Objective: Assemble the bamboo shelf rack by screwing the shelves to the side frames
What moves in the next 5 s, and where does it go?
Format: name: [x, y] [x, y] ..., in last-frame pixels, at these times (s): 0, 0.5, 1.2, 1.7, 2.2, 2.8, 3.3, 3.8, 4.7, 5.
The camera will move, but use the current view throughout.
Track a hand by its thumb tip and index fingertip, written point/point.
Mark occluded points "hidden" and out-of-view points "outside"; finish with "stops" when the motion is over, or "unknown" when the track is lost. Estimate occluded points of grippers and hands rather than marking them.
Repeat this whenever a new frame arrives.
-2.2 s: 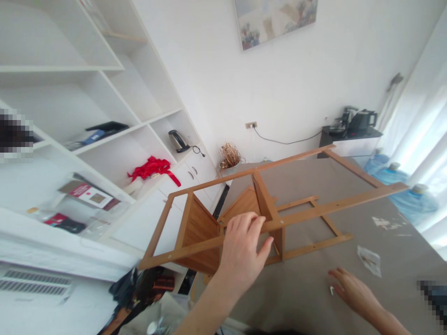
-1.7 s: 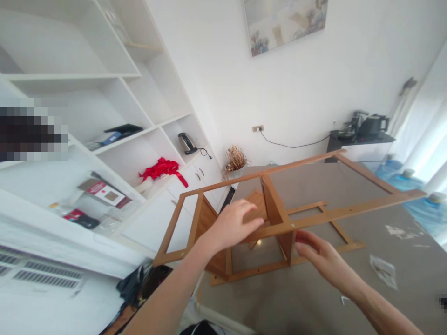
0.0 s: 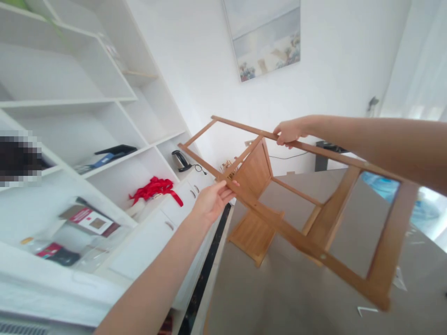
bamboo shelf rack: [293, 205] [274, 216] [274, 217] [278, 220] [277, 221] [278, 217] [283, 216] [283, 216] [263, 217] [260, 216]
left hand: [227, 184]/[233, 182] [279, 241]/[271, 230] [268, 253]/[273, 249] [261, 237]/[263, 232] [264, 238]/[267, 235] [271, 237]/[266, 233] [274, 235]/[266, 231] [274, 236]/[266, 232] [265, 242]/[260, 240] [263, 242]/[259, 240]
right hand: [275, 135]/[279, 142] [250, 183]/[248, 180] [271, 190]/[264, 191] [272, 239]/[271, 239] [269, 241]/[269, 243] [303, 252]/[297, 247] [402, 273]/[396, 272] [399, 268]/[399, 275] [267, 228]/[266, 234] [262, 229]/[264, 236]

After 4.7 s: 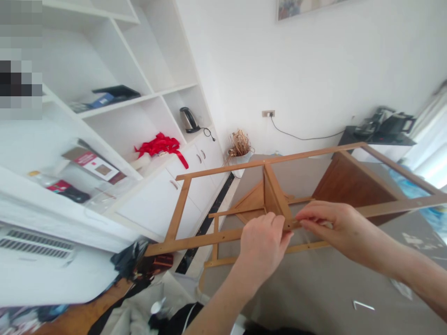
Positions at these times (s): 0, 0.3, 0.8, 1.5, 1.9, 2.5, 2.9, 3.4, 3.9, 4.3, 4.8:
bamboo shelf rack: [286, 203] [282, 201] [278, 199] [285, 200] [290, 203] stops
small metal screw: [296, 221] [287, 219] [288, 218] [290, 217] hidden hidden hidden hidden hidden hidden hidden
left hand: [288, 234]/[282, 230] [285, 233]/[280, 229] [281, 230]/[280, 230] [283, 224]/[288, 219] [286, 223]/[298, 219] [288, 224]/[299, 220] [287, 222]/[299, 218] stops
right hand: [302, 223]/[296, 229] [292, 221]/[290, 229] [286, 220]/[288, 231] [304, 213]/[303, 219] [291, 229]/[293, 234] [292, 226]/[291, 231] stops

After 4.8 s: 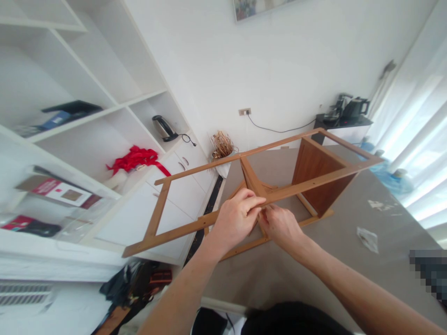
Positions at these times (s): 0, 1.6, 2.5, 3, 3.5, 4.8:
bamboo shelf rack: [263, 192] [266, 192] [268, 190] [269, 189] [270, 192] [273, 194]
silver hex key: [343, 268] [343, 268] [343, 268] [343, 268] hidden [314, 251]
left hand: [257, 207]/[267, 202] [260, 211]/[265, 206] [263, 209]/[269, 204] [264, 209]/[269, 204] [264, 213]/[269, 207] [269, 217]/[261, 213]
right hand: [263, 212]/[264, 216] [266, 213]/[266, 217] [268, 212]/[267, 216] [268, 212]/[267, 217] [272, 217]/[269, 216] [320, 254]/[314, 258]

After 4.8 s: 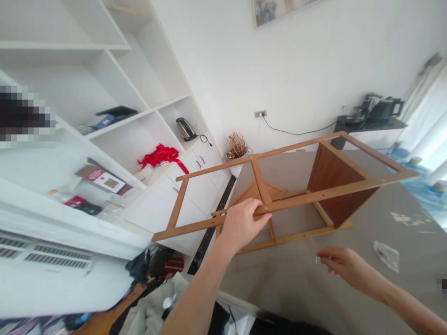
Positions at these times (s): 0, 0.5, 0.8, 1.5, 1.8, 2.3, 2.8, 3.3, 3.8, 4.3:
bamboo shelf rack: [276, 195] [258, 195] [254, 197] [254, 196] [254, 198] [253, 197] [254, 198] [258, 197] stops
silver hex key: [319, 259] [251, 217] [223, 213] [230, 209] [230, 209] [228, 210] [250, 203] [258, 201] [258, 207] [240, 217]
left hand: [269, 216]/[263, 213] [264, 217]/[257, 218] [261, 217]/[257, 217] [261, 215]/[258, 217] [261, 215]/[257, 216] [260, 215]/[256, 220] [259, 208]/[265, 210] [264, 208]/[266, 213] [266, 210]/[266, 212] [261, 216]/[263, 213]
right hand: [323, 262]/[317, 266] [279, 220]/[276, 219] [258, 209]/[262, 214] [260, 209]/[266, 214] [259, 210]/[268, 218] [259, 212]/[266, 216] [276, 202]/[280, 207] [279, 200]/[284, 203] [277, 203]/[281, 208] [269, 204]/[278, 212]

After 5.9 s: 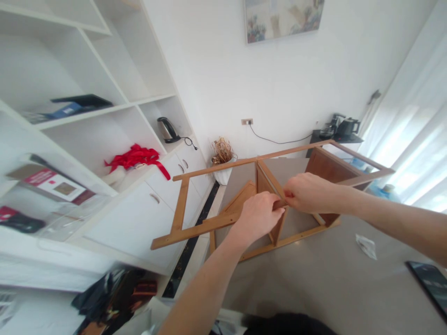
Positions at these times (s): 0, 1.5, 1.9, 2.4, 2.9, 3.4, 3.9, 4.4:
silver hex key: hidden [280, 211] [288, 202] [292, 200] [295, 215] [293, 215] [275, 202] [288, 198]
left hand: [284, 209]/[280, 211] [282, 215]/[278, 187] [283, 211]/[269, 178] [283, 211]/[279, 197] [275, 207]/[280, 192] [267, 207]/[278, 193] [266, 197]/[272, 185] [270, 200]/[272, 186]

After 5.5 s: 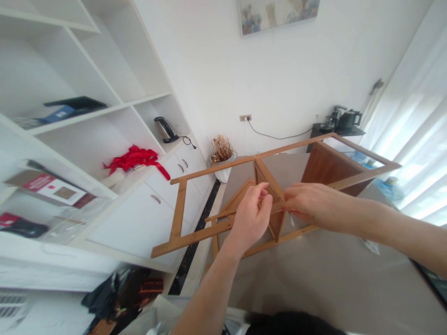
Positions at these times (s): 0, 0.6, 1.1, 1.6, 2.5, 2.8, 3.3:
silver hex key: [291, 217] [274, 188] [291, 201] [289, 216] [276, 213] [283, 196] [291, 204]
left hand: [268, 197]/[272, 187] [267, 193]/[267, 184] [270, 194]/[270, 186] [270, 194]/[270, 185] [262, 191]/[265, 182] [259, 190]/[260, 180] [277, 209]/[279, 198]
right hand: [291, 210]/[287, 220] [275, 191]/[272, 190] [297, 201]/[300, 209] [281, 207]/[296, 224] [285, 207]/[287, 213] [280, 190]/[279, 193] [299, 204]/[307, 216]

